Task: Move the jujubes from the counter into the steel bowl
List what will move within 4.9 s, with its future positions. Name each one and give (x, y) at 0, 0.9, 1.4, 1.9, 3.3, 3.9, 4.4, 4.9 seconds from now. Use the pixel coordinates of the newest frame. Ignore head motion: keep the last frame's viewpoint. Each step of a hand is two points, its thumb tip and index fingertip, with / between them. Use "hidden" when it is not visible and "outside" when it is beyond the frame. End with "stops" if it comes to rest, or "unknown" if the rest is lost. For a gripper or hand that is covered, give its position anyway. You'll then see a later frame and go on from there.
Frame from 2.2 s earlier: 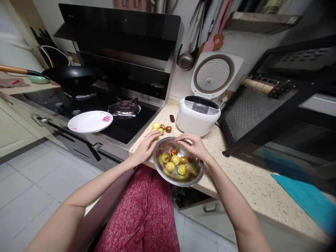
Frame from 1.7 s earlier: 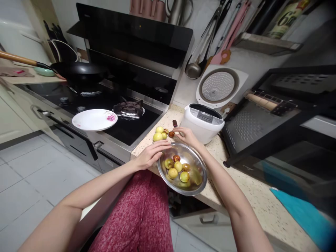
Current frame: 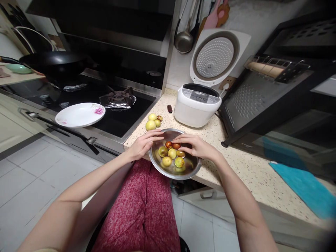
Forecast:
mottled yellow-brown jujube: (160, 118) (160, 118) (160, 118) (161, 117) (178, 148) (179, 143) (181, 146) (183, 146)
right hand: (178, 148)/(170, 145) (177, 149)/(169, 146) (175, 125)/(171, 124) (161, 121)/(157, 115) (178, 151)/(170, 145) (183, 144)/(173, 141) (181, 145)/(174, 145) (166, 124)/(162, 122)

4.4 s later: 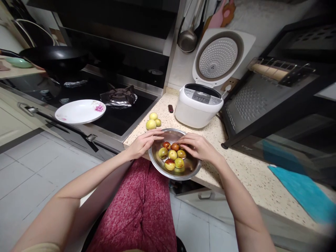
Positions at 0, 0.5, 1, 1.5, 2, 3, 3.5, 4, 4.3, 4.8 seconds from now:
small yellow-green jujube: (158, 122) (158, 122) (160, 123) (167, 123) (170, 138) (168, 141) stops
large pale yellow jujube: (151, 125) (151, 125) (151, 125) (151, 125) (151, 125) (152, 125) (153, 124) (155, 123) (158, 132) (162, 141)
left hand: (153, 142)/(165, 139) (153, 141)/(165, 139) (154, 141)/(165, 139) (154, 142)/(165, 139) (153, 140)/(163, 137) (150, 131)/(155, 123) (156, 129)/(160, 122) (156, 131)/(158, 120) (157, 139)/(162, 129) (159, 142)/(166, 137)
right hand: (181, 145)/(174, 145) (167, 124)/(163, 121) (159, 125)/(155, 122) (168, 128)/(164, 123) (172, 143)/(165, 137) (184, 134)/(178, 134) stops

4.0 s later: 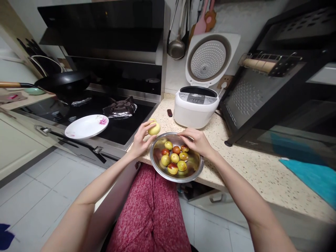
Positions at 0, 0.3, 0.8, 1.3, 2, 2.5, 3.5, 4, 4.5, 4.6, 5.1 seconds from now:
large pale yellow jujube: (154, 129) (158, 137) (162, 146) (162, 144) (162, 144) (162, 144) (162, 144) (162, 144) (191, 159) (189, 157) (183, 156)
large pale yellow jujube: (152, 122) (152, 122) (152, 122) (152, 123) (152, 125) (161, 130) (162, 144) (168, 149) (171, 147) stops
left hand: (156, 136)/(156, 126) (157, 144)/(161, 134) (159, 147)/(165, 142) (152, 129)/(155, 123) (152, 128)/(155, 123) (163, 136)/(165, 126) (166, 151)/(171, 139) (173, 156)/(176, 143) (161, 154)/(174, 150) (159, 154)/(173, 150) (158, 155)/(173, 150)
right hand: (181, 136)/(176, 137) (181, 136)/(176, 137) (181, 136)/(176, 137) (181, 136)/(177, 137) (181, 137)/(177, 137) (181, 136)/(176, 137) (181, 136)/(176, 137) (182, 142)/(179, 144) (190, 168)/(182, 160) (189, 166)/(181, 156) (184, 161)/(181, 148)

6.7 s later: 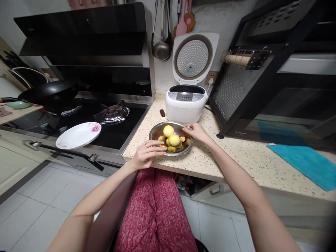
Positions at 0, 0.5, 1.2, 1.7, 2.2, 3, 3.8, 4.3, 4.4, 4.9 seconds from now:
steel bowl: (171, 139) (170, 138) (170, 136) (168, 136) (166, 126) (166, 121) (186, 133) (179, 159) (176, 161) (170, 160)
large pale yellow jujube: (174, 140) (167, 139) (161, 141) (155, 145) (151, 138) hidden (152, 137) stops
large pale yellow jujube: (169, 131) (165, 130) (161, 129) (159, 128) (155, 128) (144, 126) stops
yellow jujube with red patch: hidden (160, 146) hidden hidden hidden hidden (162, 134) stops
green jujube: (179, 145) (176, 144) (173, 144) (170, 144) (162, 139) hidden hidden hidden hidden hidden
green-brown jujube: hidden (157, 122) (151, 117) stops
left hand: (157, 156)/(167, 155) (161, 151)/(157, 129) (159, 146)/(155, 127) (162, 149)/(155, 127) (159, 143)/(150, 125) (158, 144)/(154, 127) (162, 153)/(169, 151) (152, 143)/(159, 136) (151, 144)/(160, 137) (149, 147)/(162, 144)
right hand: (181, 130)/(190, 133) (182, 127)/(187, 132) (182, 126)/(187, 131) (179, 125)/(185, 131) (171, 112)/(175, 113) (167, 106)/(168, 110) (196, 119)/(208, 126) (188, 143)/(200, 149) (184, 144)/(194, 150) (172, 129)/(173, 130)

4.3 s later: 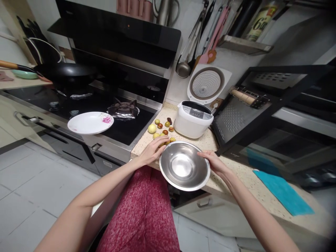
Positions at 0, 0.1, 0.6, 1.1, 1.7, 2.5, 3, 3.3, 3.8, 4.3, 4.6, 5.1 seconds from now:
steel bowl: (184, 166) (181, 167) (179, 165) (181, 167) (181, 166) (182, 168) (181, 167) (182, 166) (180, 173) (184, 183) stops
mottled yellow-brown jujube: (173, 139) (173, 139) (173, 139) (173, 139) (174, 139) (175, 156) (177, 157) (179, 157) (174, 162) (176, 169) stops
left hand: (165, 146)/(172, 141) (165, 147)/(172, 143) (163, 149)/(172, 149) (163, 153)/(173, 153) (163, 153)/(173, 153) (163, 153)/(173, 153) (163, 153)/(172, 153) (161, 176)/(174, 159) (168, 190)/(170, 186) (171, 199)/(171, 198) (170, 200)/(173, 201) (171, 199)/(173, 200)
right hand: (196, 154)/(204, 161) (192, 154)/(198, 161) (182, 138)/(181, 139) (176, 143)/(171, 136) (174, 143)/(171, 138) (177, 159)/(172, 157) (177, 159)/(172, 155) (182, 140)/(179, 139) (181, 139)/(178, 139) (173, 149)/(169, 145) (173, 148)/(167, 145) (173, 151)/(169, 148)

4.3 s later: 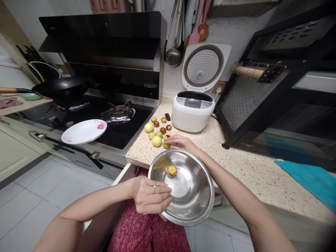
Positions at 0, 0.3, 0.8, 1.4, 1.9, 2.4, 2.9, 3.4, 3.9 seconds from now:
steel bowl: (182, 187) (181, 187) (182, 186) (178, 169) stops
mottled yellow-brown jujube: (172, 171) (172, 170) (173, 170) (171, 160) stops
yellow jujube with red patch: (167, 137) (167, 137) (167, 137) (167, 137) (167, 137) (167, 137) (167, 137) (167, 137) (174, 133)
green jujube: (166, 145) (167, 145) (170, 146) (176, 141) (173, 158) (171, 166) (170, 167) stops
left hand: (166, 207)/(167, 206) (165, 209)/(170, 209) (166, 207)/(170, 207) (165, 184)/(171, 184) (165, 181)/(168, 181) (161, 179)/(167, 179) (161, 180)/(164, 179) (161, 198)/(167, 184) (164, 193)/(169, 179)
right hand: (169, 148)/(164, 144) (169, 147)/(163, 145) (169, 151)/(165, 147) (177, 146)/(171, 140) (175, 164)/(165, 158) (172, 172)/(168, 170) (176, 141)/(173, 140) (170, 141)/(165, 133) (174, 137)/(171, 131)

